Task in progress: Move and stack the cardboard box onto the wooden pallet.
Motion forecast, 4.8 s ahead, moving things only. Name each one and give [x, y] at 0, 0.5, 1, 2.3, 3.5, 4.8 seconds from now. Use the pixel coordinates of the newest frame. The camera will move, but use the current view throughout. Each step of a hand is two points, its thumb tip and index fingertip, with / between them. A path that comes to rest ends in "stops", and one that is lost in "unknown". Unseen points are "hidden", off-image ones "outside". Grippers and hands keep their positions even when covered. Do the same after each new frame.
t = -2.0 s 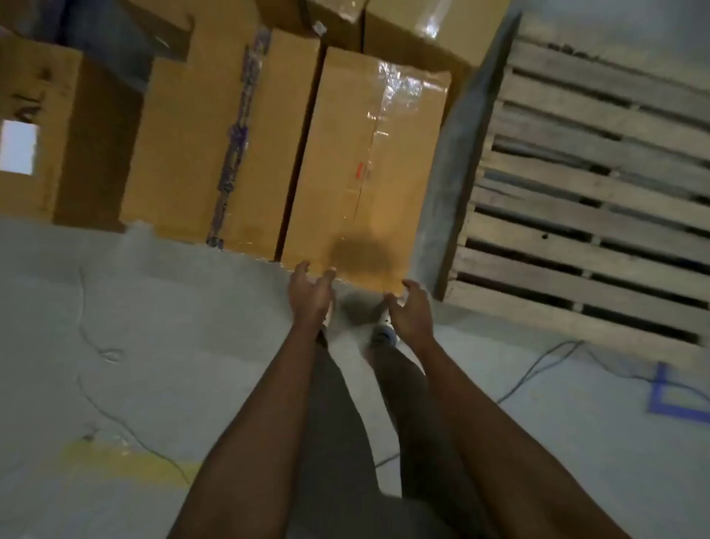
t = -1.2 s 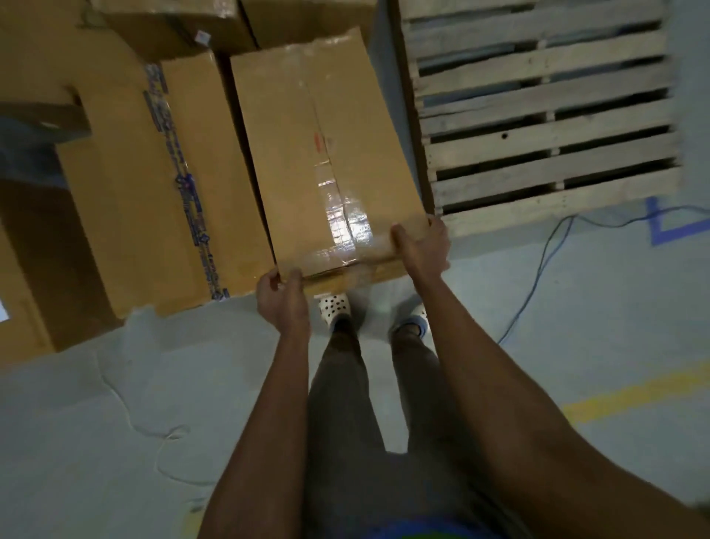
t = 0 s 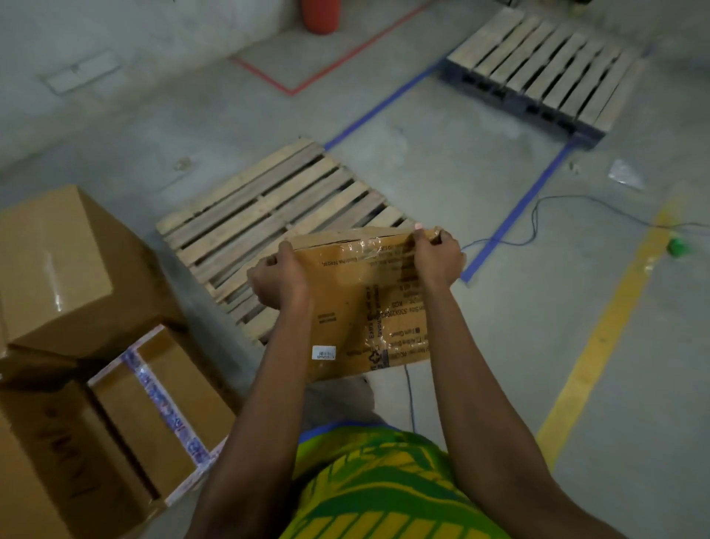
cardboard box with clear tape and red mark: [364, 302] [386, 217] [387, 163] [301, 154] [302, 154] [313, 183]
left hand: [285, 243]/[288, 255] [320, 148]/[319, 161] [333, 107]/[338, 116] [316, 186]/[307, 192] [325, 178]/[308, 183] [390, 310]/[374, 316]
right hand: [420, 223]/[426, 235] [427, 138]/[427, 158] [402, 90]/[414, 97] [340, 163]/[353, 156] [333, 154]/[340, 150] [389, 290]/[376, 291]

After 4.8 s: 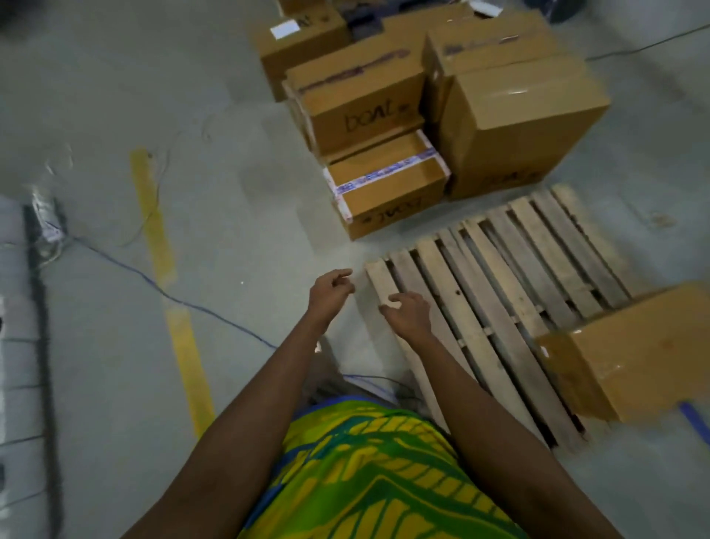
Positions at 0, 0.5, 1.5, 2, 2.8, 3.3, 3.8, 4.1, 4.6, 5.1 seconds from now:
cardboard box with blue-printed tape and barcode labels: [357, 94] [357, 94] [357, 94] [366, 103] [295, 116] [265, 202] [309, 236] [352, 248] [430, 275] [516, 274]
left hand: [352, 290]/[354, 275] [248, 201]/[251, 191] [287, 50]/[289, 52] [305, 77]/[298, 64] outside/[277, 1] [234, 70]/[240, 86] [310, 116]/[299, 112] [374, 129]/[354, 125] [487, 165]/[469, 162] [597, 166]/[582, 167]
right hand: [379, 308]/[388, 303] [272, 209]/[285, 214] [309, 61]/[313, 73] [313, 97]/[323, 114] [299, 35]/[305, 69] [235, 134]/[239, 176] [296, 193]/[298, 235] [367, 215]/[367, 256] [519, 251]/[515, 290] [632, 243]/[634, 292]

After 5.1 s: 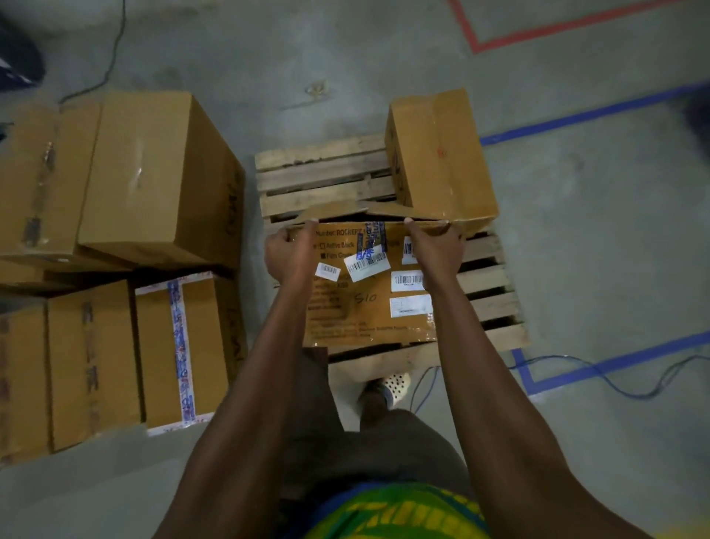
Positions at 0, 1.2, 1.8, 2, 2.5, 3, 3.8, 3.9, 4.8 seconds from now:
cardboard box with blue-printed tape and barcode labels: [368, 278] [360, 180] [360, 178] [361, 176] [359, 178] [359, 174] stops
left hand: [312, 218]/[307, 231] [340, 245]/[341, 242] [340, 248]/[333, 240] [340, 248]/[333, 240] [340, 230]/[330, 220] [340, 224]/[328, 206] [345, 232]/[330, 218] [345, 233]/[329, 219] [346, 239]/[331, 220]
right hand: [406, 217]/[445, 223] [388, 242]/[415, 243] [397, 238]/[417, 239] [399, 237]/[416, 239] [391, 221]/[412, 213] [380, 188]/[405, 189] [383, 234]/[408, 229] [390, 231]/[412, 233] [392, 237]/[412, 218]

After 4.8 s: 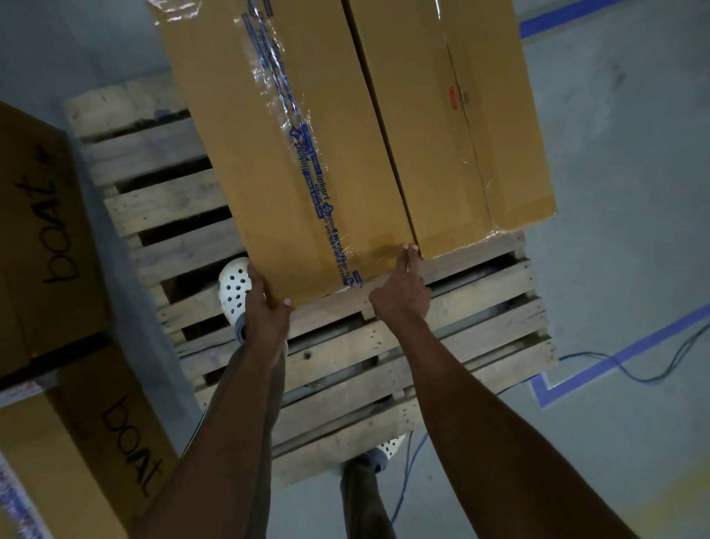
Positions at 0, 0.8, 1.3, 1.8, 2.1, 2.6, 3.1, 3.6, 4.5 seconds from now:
cardboard box with blue-printed tape and barcode labels: [294, 144] [293, 144] [295, 144] [308, 149] stops
cardboard box with white printed tape: [72, 450] [72, 450] [72, 450] [72, 450] [72, 450] [72, 450] [72, 450] [72, 450] [98, 457]
left hand: [288, 301]/[251, 264] [283, 298]/[248, 263] [287, 296]/[251, 263] [303, 323]/[272, 284] [361, 417]/[294, 354] outside outside outside outside
right hand: [378, 293]/[410, 247] [389, 298]/[426, 253] [393, 294]/[424, 250] [379, 316]/[412, 271] [407, 421]/[433, 367] outside outside outside outside

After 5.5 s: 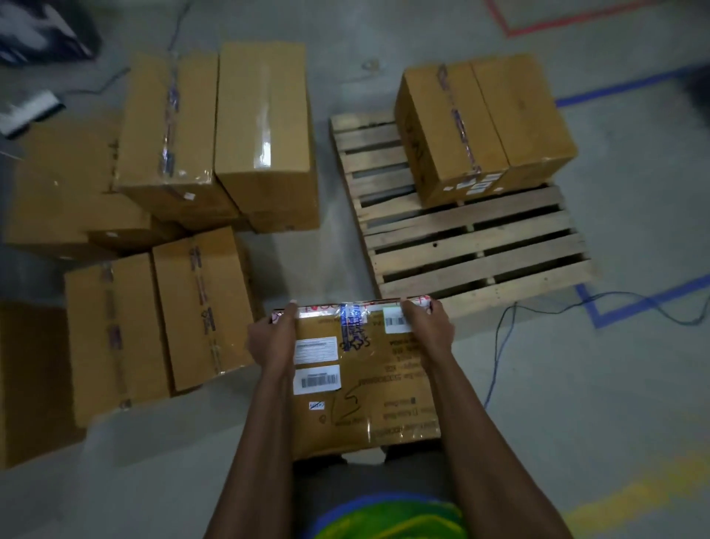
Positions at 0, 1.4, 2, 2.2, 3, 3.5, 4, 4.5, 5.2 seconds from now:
cardboard box with white printed tape: [361, 378] [396, 160] [382, 128] [382, 143] [381, 149] [378, 149] [373, 151] [376, 135] [375, 138]
left hand: [290, 301]/[290, 318] [357, 80]/[353, 89] [376, 172]/[366, 165] [385, 190]/[375, 188] [380, 190]/[375, 191] [369, 167]/[364, 160] [365, 141]/[352, 139] [372, 161]/[363, 151] [374, 181]/[358, 181]
right hand: [402, 298]/[412, 304] [432, 72]/[443, 85] [427, 153]/[437, 150] [420, 188]/[438, 185] [418, 191]/[435, 191] [412, 151]/[427, 146] [405, 135]/[418, 143] [409, 151]/[421, 153] [433, 171]/[442, 167]

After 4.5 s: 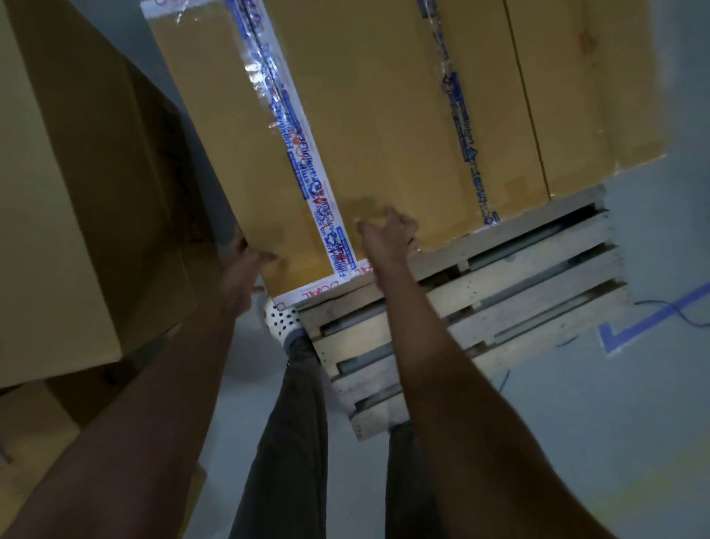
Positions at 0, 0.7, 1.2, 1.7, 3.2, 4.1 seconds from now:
cardboard box with white printed tape: [286, 139] [286, 145] [289, 151] [290, 149] [311, 169] [311, 169]
left hand: [279, 257]/[258, 222] [292, 288]/[262, 278] [295, 297]/[275, 285] [300, 302]/[279, 287] outside outside
right hand: [356, 221]/[384, 207] [409, 250]/[425, 227] [414, 269]/[420, 238] [399, 285]/[417, 267] outside outside

